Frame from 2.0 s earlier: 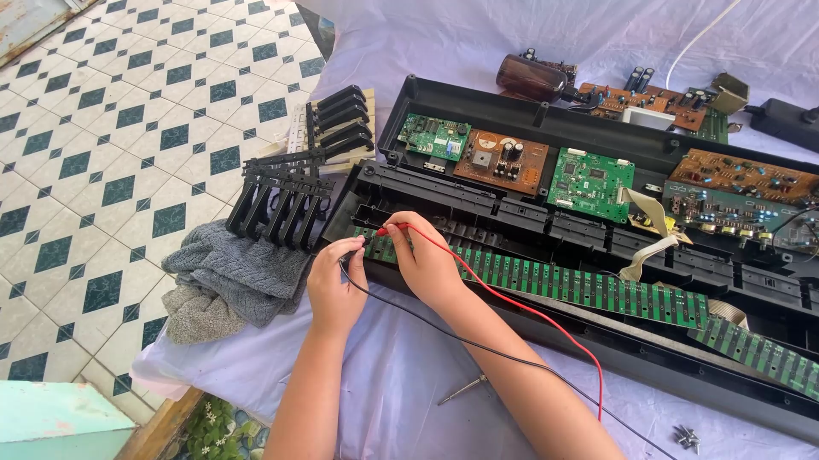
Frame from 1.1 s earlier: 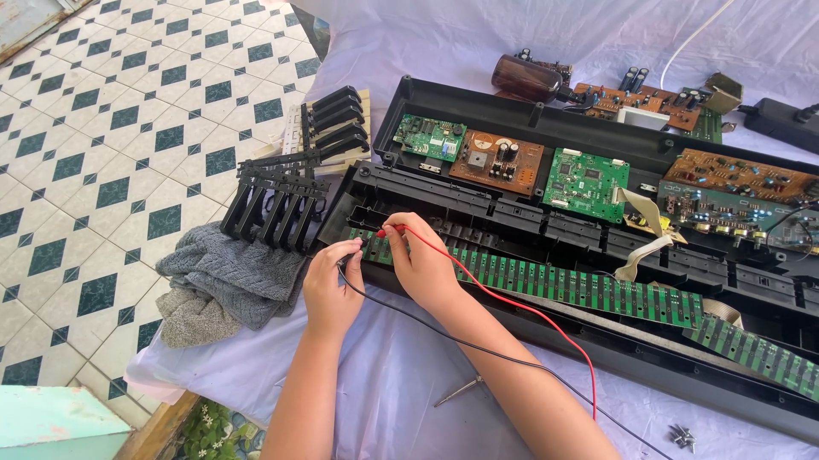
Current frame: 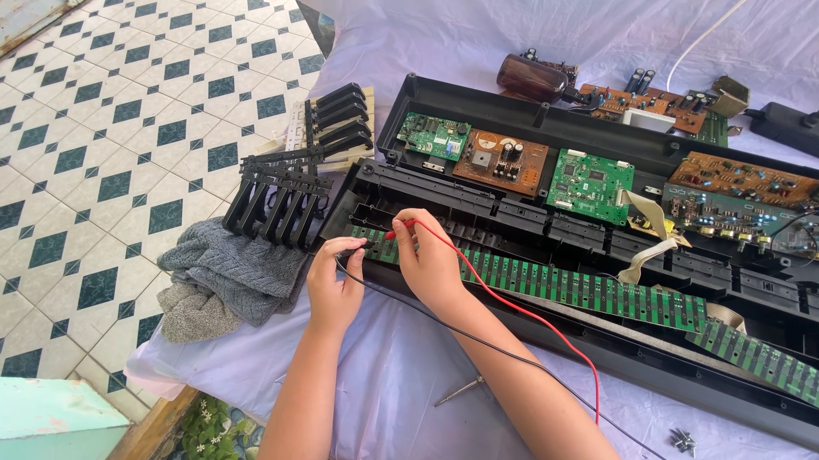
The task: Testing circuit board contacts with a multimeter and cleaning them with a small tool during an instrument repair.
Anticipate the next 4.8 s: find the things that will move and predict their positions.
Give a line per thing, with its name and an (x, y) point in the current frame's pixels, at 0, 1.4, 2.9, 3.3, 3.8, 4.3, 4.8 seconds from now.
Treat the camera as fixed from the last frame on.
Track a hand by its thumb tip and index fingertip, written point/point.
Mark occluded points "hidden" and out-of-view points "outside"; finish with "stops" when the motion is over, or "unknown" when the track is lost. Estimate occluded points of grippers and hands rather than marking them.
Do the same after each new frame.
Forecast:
red multimeter probe: (399, 229) (414, 227) (429, 220) (433, 221) (451, 220) stops
black multimeter probe: (353, 249) (358, 254) (361, 257) (374, 262) stops
left hand: (359, 245)/(360, 248) (368, 248)/(370, 251) (373, 252)/(373, 254) (387, 256)/(386, 257) stops
right hand: (397, 224)/(393, 226) (411, 214)/(403, 219) (432, 205)/(425, 207) (433, 210)/(428, 210) (452, 204)/(445, 203) stops

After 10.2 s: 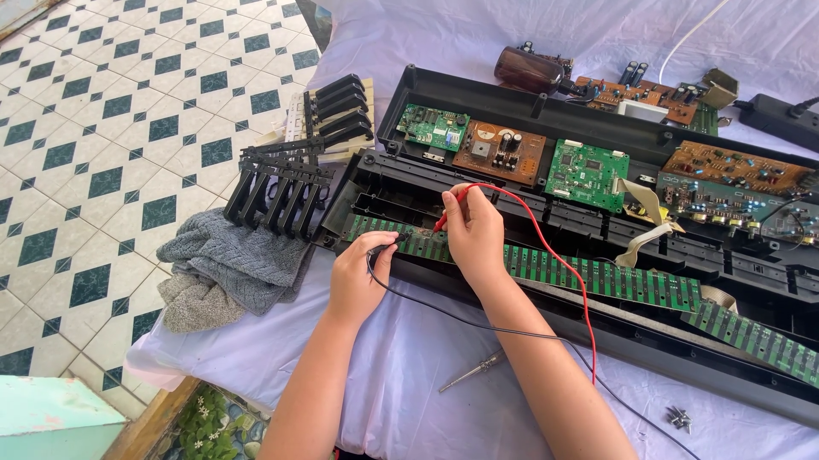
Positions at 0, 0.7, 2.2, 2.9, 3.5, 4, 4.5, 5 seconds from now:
red multimeter probe: (450, 208) (454, 208) (458, 210) (442, 212) (416, 223) (437, 215) stops
black multimeter probe: (384, 245) (385, 245) (385, 244) (370, 243) (342, 235) stops
left hand: (395, 242)/(395, 243) (394, 241)/(395, 243) (395, 242)/(395, 243) (380, 239)/(382, 237) (349, 227)/(353, 217) (351, 229)/(357, 219) stops
right hand: (449, 195)/(448, 199) (452, 194)/(449, 199) (458, 194)/(453, 199) (439, 197)/(437, 200) (415, 219)/(410, 213) (434, 204)/(428, 203) (438, 201)/(432, 201) (433, 205)/(430, 214)

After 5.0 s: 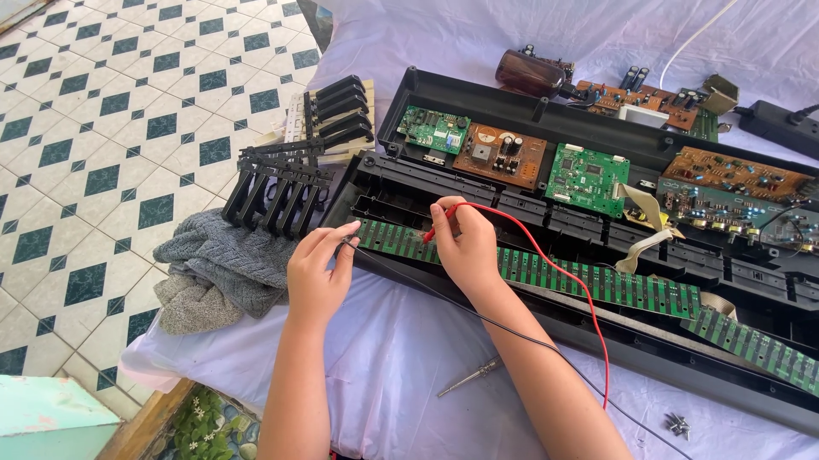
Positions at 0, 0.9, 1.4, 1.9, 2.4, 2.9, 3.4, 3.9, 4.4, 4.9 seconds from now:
red multimeter probe: (439, 222) (435, 222) (431, 222) (428, 226) (561, 252) (579, 285) (621, 287) outside outside outside
black multimeter probe: (346, 241) (348, 243) (347, 243) (349, 243) (367, 243) (497, 250) (499, 256) (704, 306) (784, 343) (778, 341)
left hand: (355, 236)/(360, 227) (356, 237)/(362, 227) (356, 237)/(362, 228) (357, 236)/(363, 229) (381, 236)/(387, 237) (508, 251)/(517, 247) (506, 260)/(515, 259) (720, 307)/(731, 305) (789, 349)/(808, 346) (783, 347)/(802, 349)
right hand: (434, 208)/(431, 218) (431, 211)/(427, 215) (426, 214)/(424, 215) (422, 219)/(421, 219) (563, 253)/(556, 243) (586, 285)/(578, 277) (630, 287)/(618, 281) outside outside outside

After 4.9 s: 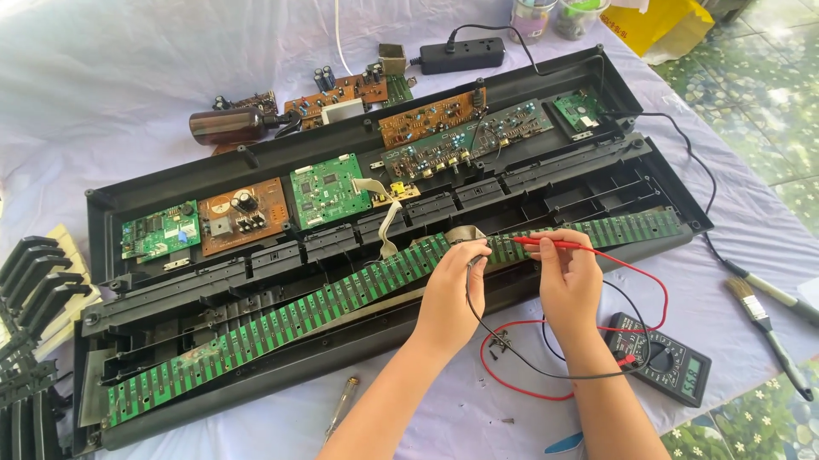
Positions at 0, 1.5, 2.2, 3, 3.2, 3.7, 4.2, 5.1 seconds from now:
red multimeter probe: (541, 241) (511, 256) (533, 249) (542, 247) (535, 249) (543, 247) (549, 245) (659, 233)
black multimeter probe: (475, 258) (453, 257) stops
left hand: (480, 260)/(490, 253) (458, 259)/(465, 253) (460, 260)/(466, 254) (461, 262)/(467, 254) stops
right hand: (546, 242)/(544, 237) (512, 254)/(510, 253) (538, 244)/(538, 246) (546, 242)/(545, 244) (541, 243)/(539, 245) (549, 241)/(547, 244) (553, 241)/(551, 241) (667, 228)/(666, 222)

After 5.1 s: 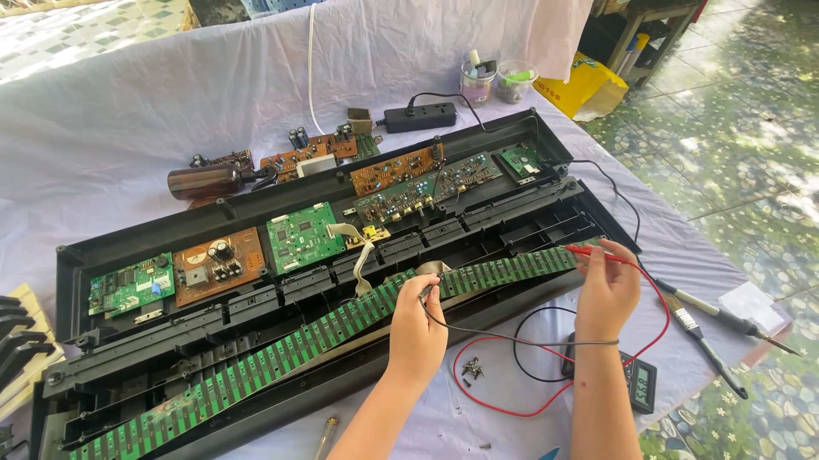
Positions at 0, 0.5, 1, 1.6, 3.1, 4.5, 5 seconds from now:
red multimeter probe: (594, 253) (609, 254) (614, 256) (608, 256) (594, 261) (591, 262) (615, 261)
black multimeter probe: (427, 289) (437, 290) (437, 290) (437, 291) (437, 292) (442, 293) (443, 296)
left hand: (434, 291)/(438, 280) (444, 295)/(446, 284) (442, 294)/(446, 283) (443, 294)/(447, 283) (443, 295)/(446, 284) (448, 297)/(451, 286) (451, 297)/(455, 285)
right hand: (599, 248)/(598, 243) (618, 251)/(617, 245) (617, 255)/(611, 250) (614, 255)/(608, 251) (597, 257)/(589, 256) (603, 257)/(594, 257) (621, 258)/(609, 255)

